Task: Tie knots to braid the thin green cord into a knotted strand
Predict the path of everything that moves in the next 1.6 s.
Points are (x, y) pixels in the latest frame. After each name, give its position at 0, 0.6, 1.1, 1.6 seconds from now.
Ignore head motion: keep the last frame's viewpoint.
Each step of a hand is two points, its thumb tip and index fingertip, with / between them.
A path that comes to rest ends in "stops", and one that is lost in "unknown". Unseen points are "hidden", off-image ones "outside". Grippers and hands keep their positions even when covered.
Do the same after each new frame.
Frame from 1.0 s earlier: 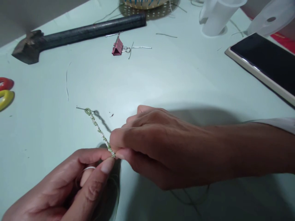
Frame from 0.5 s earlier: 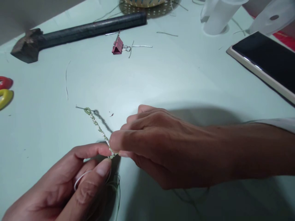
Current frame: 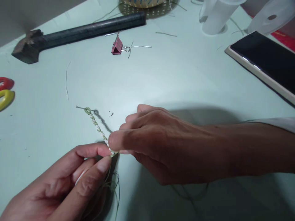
right hand: (138, 148)/(123, 160) (135, 149)/(128, 158) (137, 151)/(132, 161) (124, 151)/(129, 164)

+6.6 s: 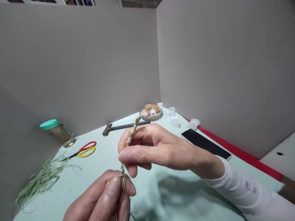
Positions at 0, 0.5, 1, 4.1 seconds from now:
green and white braided cord strand: (125, 153) (134, 150) (140, 217) (139, 198)
right hand: (119, 165)/(127, 162) (124, 153)/(122, 155) (134, 196)/(133, 194) (147, 189)/(148, 191)

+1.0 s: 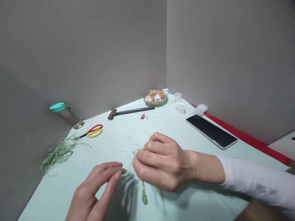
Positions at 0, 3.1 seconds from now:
green and white braided cord strand: (142, 181) (142, 169)
left hand: (123, 176)/(129, 173) (143, 172)/(143, 175)
right hand: (137, 165)/(136, 164) (150, 163)/(150, 164)

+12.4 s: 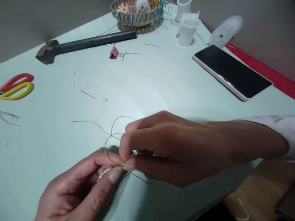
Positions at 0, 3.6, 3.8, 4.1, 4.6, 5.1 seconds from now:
green and white braided cord strand: (113, 168) (113, 159) (110, 159) (112, 160) (115, 159) (110, 154)
right hand: (136, 160)/(134, 170) (145, 99)/(141, 103) (128, 181)/(134, 161) (138, 157)/(152, 161) (142, 130)/(158, 135) (140, 164)/(142, 173)

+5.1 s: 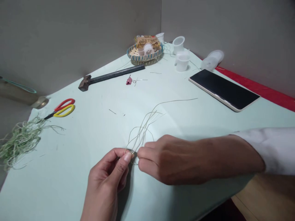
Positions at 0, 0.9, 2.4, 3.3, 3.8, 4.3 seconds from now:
green and white braided cord strand: (130, 153) (135, 158) (136, 157) (133, 154) (128, 150) (129, 151)
left hand: (130, 153)/(131, 162) (134, 155)/(135, 162) (138, 157)/(136, 160) (133, 155)/(131, 157) (129, 150)/(128, 153) (128, 149)/(129, 152)
right hand: (152, 162)/(154, 171) (170, 178)/(173, 184) (149, 151)/(156, 152) (146, 157)/(151, 157) (140, 172)/(144, 172) (140, 171)/(142, 175)

